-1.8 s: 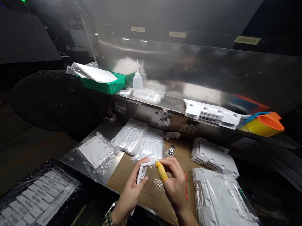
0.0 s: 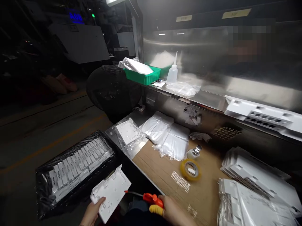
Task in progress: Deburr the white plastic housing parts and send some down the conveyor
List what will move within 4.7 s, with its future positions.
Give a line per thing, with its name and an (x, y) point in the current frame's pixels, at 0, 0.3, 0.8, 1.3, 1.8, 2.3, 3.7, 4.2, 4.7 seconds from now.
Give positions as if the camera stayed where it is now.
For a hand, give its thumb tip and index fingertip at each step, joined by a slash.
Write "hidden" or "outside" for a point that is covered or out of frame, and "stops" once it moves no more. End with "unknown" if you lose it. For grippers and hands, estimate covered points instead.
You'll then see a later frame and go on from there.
white plastic housing: (111, 193) (111, 200) (133, 195) (156, 189) (180, 183) (211, 207) (164, 160) (176, 167) (191, 175)
red air blow gun: (151, 199) (151, 205) (154, 207) (204, 183) (205, 182) (205, 182) (205, 182) (205, 182) hidden
clear plastic bag: (175, 142) (175, 142) (175, 142) (175, 142) (175, 142) (178, 139) (176, 137) stops
left hand: (106, 196)/(104, 196) (106, 200)/(109, 191) unknown
right hand: (150, 211)/(158, 210) (151, 213)/(158, 212) (152, 222)/(159, 221) (210, 184)/(212, 184) (208, 200)/(198, 191) outside (181, 162)/(174, 162) unknown

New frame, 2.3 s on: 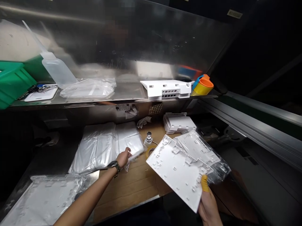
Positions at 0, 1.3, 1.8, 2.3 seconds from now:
white plastic housing: (178, 172) (131, 178) (144, 171) (157, 164)
right hand: (201, 175)/(193, 171) (145, 163)/(140, 167) unknown

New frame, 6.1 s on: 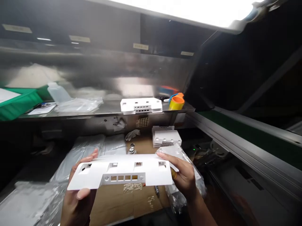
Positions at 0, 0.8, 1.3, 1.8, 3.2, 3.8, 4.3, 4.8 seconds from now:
white plastic housing: (122, 172) (110, 178) (118, 178) (116, 167) (118, 172) (101, 202) (78, 192) (79, 181)
left hand: (86, 184)/(94, 158) (65, 208)/(68, 174) (72, 181)/(89, 168) (64, 208)/(80, 176) (79, 182)/(83, 184) (76, 200)/(89, 192) (54, 196)/(55, 186) (53, 185)/(55, 176)
right hand: (165, 169)/(161, 156) (148, 171)/(144, 163) (152, 179)/(148, 172) (153, 172)/(148, 164) (145, 173)/(141, 165) (135, 176)/(125, 175) (134, 170)/(134, 170) (135, 150)/(134, 148)

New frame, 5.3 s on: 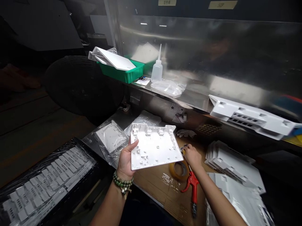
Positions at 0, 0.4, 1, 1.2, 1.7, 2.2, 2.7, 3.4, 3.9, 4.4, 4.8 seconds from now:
white plastic housing: (155, 147) (156, 147) (153, 149) (154, 148) (146, 148) (146, 156) (151, 168) (160, 175) (154, 161) (158, 176) (187, 193)
small white wad: hidden (149, 168) (149, 173) (143, 174) (194, 161) (194, 156) (190, 144) (174, 154) hidden hidden hidden
left hand: (139, 141)/(138, 134) (147, 141)/(137, 128) (147, 143)/(134, 129) (148, 144)/(135, 128) (122, 143)/(129, 130) (123, 148)/(125, 134) (131, 162)/(128, 141) (163, 170)/(160, 151) (135, 153)/(131, 142) (145, 160)/(147, 154) (162, 158)/(161, 156)
right hand: (187, 151)/(184, 151) (155, 175)/(151, 169) (153, 177)/(150, 175) (149, 180)/(145, 174) (200, 168)/(197, 162) (199, 161)/(194, 157) (198, 148)/(193, 145) (176, 160)/(173, 155) (185, 170)/(185, 167) (190, 177)/(176, 173) (205, 214)/(201, 208)

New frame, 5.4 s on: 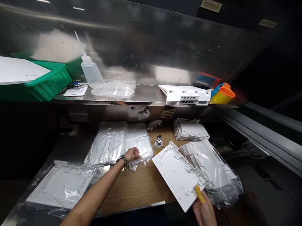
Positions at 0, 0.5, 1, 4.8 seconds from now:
white plastic housing: (180, 175) (155, 167) (160, 165) hidden
clear plastic bag: (140, 144) (135, 145) (129, 150) hidden
left hand: (141, 154)/(140, 153) (145, 154)/(144, 151) (143, 147)/(146, 140) unknown
right hand: (196, 187)/(193, 180) (163, 181)/(162, 179) (164, 185)/(165, 179) outside

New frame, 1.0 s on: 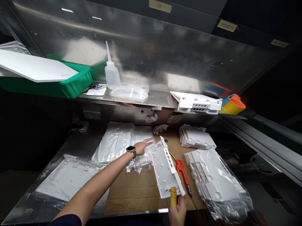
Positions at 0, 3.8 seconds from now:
right hand: (170, 190)/(171, 184) outside

